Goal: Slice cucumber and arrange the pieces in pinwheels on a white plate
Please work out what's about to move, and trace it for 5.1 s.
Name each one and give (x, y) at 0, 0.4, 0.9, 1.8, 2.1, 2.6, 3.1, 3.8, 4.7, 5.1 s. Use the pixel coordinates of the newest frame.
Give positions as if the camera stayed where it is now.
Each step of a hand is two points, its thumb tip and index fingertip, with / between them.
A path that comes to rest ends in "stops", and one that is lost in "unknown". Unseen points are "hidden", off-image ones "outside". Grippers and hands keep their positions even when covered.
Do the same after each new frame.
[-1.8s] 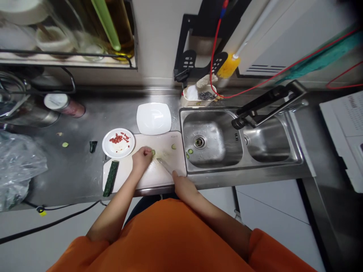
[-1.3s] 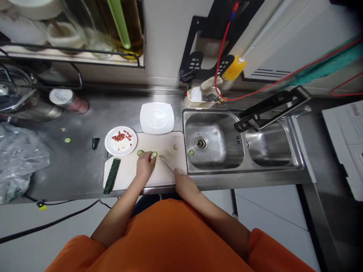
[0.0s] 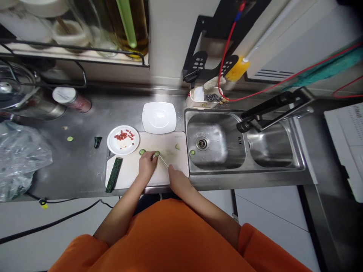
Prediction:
black-handled cleaver: (165, 162) (170, 168) (170, 168) (186, 154) (183, 151) (183, 151) (183, 162) stops
square white plate: (159, 118) (159, 118) (159, 118) (159, 118) (159, 118) (159, 118) (159, 118) (161, 121) (165, 150) (165, 150)
thin cucumber slice: (157, 154) (158, 154) (142, 152) stops
left hand: (156, 155)/(156, 152) (157, 155)/(157, 155) (140, 152)/(140, 152) (143, 158)/(141, 152) (143, 158)/(141, 152) (144, 158)/(141, 152) (144, 158)/(141, 151) (145, 158)/(140, 150) (140, 158)/(138, 150) (143, 155)/(140, 149)
right hand: (175, 176)/(170, 169) (181, 182)/(175, 175) (182, 183)/(175, 174) (185, 173)/(183, 157) (182, 168)/(181, 155) (181, 167)/(180, 156) (180, 124)/(180, 123) (177, 121)/(178, 121) (181, 146)/(181, 147) (182, 146)/(182, 146)

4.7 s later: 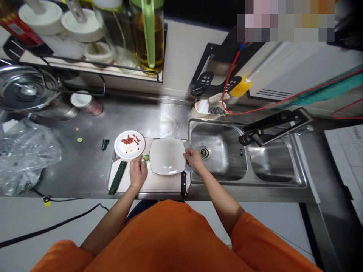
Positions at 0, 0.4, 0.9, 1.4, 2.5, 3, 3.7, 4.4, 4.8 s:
thin cucumber slice: (146, 157) (146, 157) (146, 157) (147, 157) (146, 157) (147, 158) (152, 158) (166, 154) (168, 145)
left hand: (144, 162)/(143, 155) (147, 160)/(144, 154) (147, 159)/(145, 155) (147, 159)/(145, 158) (141, 160)/(141, 159) (141, 159)/(141, 156) (151, 156)/(151, 154) (164, 151)/(163, 150) (165, 144)/(165, 142)
right hand: (184, 154)/(184, 155) (185, 154)/(184, 154) (186, 154)/(185, 154) (186, 157)/(185, 154) (164, 163)/(162, 161) (151, 160)/(149, 161) (154, 155)/(151, 154) (168, 153)/(167, 154) (170, 147)/(169, 149)

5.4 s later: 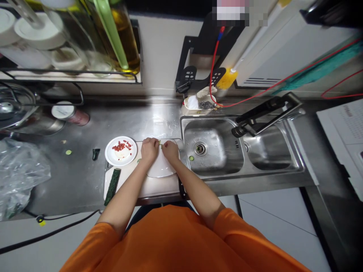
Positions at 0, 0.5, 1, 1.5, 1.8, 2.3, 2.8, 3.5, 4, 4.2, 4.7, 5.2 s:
thin cucumber slice: hidden (140, 162) (140, 162) (140, 162) (140, 162) (140, 162) (140, 162) (155, 161) (160, 160) (161, 157) (159, 143) (160, 143)
left hand: (157, 142)/(158, 141) (159, 143)/(160, 142) (159, 143)/(160, 142) (159, 143)/(160, 142) (158, 145)/(159, 144) (139, 167)/(137, 164) (139, 165)/(138, 161) (155, 162)/(153, 159) (160, 157)/(162, 158) (160, 157)/(160, 156) (158, 145)/(157, 143) (159, 145)/(158, 143)
right hand: (164, 145)/(164, 147) (163, 152)/(160, 146) (163, 155)/(159, 147) (163, 154)/(160, 147) (163, 155)/(161, 148) (163, 168)/(161, 163) (162, 170)/(161, 166) (156, 159)/(156, 160) (162, 157)/(161, 158) (163, 154)/(163, 155) (164, 142)/(163, 144) (163, 141)/(163, 143)

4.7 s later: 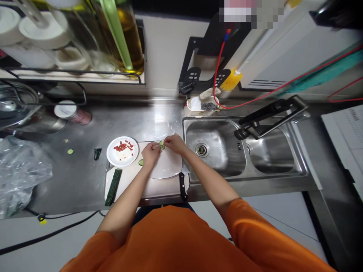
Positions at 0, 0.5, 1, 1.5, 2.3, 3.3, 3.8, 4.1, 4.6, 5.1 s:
left hand: (160, 146)/(159, 144) (160, 146)/(159, 144) (160, 146)/(160, 145) (159, 147)/(160, 145) (159, 147)/(160, 146) (141, 164)/(140, 160) (140, 164)/(140, 164) stops
right hand: (165, 143)/(165, 145) (165, 142)/(164, 144) (165, 142)/(164, 144) (164, 142)/(164, 143) (165, 143)/(165, 144) (164, 173)/(163, 175) (164, 174)/(164, 176) (163, 174)/(162, 175) (151, 165)/(151, 167) (143, 161)/(141, 162)

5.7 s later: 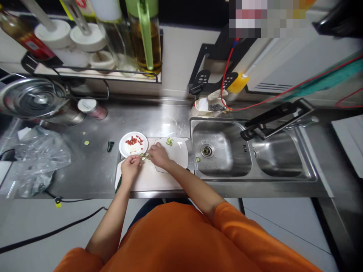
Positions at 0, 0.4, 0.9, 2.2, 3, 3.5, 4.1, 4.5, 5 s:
thin cucumber slice: (145, 156) (158, 159) (173, 159) (183, 152) stops
thin cucumber slice: hidden hidden (150, 157) (150, 157) (150, 157) (150, 157) (150, 157) (150, 157) (166, 161)
left hand: (142, 156)/(140, 157) (159, 157)/(156, 157) (172, 157)/(173, 158) (180, 153)/(180, 154) (181, 157)/(183, 155) (181, 157)/(182, 155) (148, 159)/(146, 157) (149, 159)/(148, 159) (166, 160)/(164, 160)
right hand: (148, 156)/(147, 155) (159, 156)/(157, 156) (175, 157)/(172, 157) (185, 150)/(185, 150) (186, 160)/(185, 151) (186, 159)/(185, 151) (177, 163)/(175, 158) (175, 165)/(173, 161) (169, 159)/(167, 158)

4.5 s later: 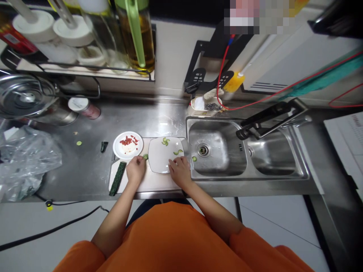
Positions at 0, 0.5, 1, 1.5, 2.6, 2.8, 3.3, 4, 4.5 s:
thin cucumber slice: (145, 157) (161, 161) (170, 160) (176, 158) (179, 152) stops
left hand: (144, 159)/(143, 159) (161, 161)/(159, 160) (169, 157)/(170, 162) (175, 158)/(174, 156) (176, 151)/(177, 150) (176, 151)/(177, 150) (176, 151)/(177, 151) (158, 149)/(159, 148) (144, 158)/(143, 155)
right hand: (170, 165)/(169, 161) (164, 160)/(162, 158) (173, 160)/(172, 162) (179, 159)/(179, 162) (182, 154)/(182, 156) (182, 154)/(182, 156) (182, 154)/(182, 155) (185, 156)/(184, 157) (178, 163)/(177, 164)

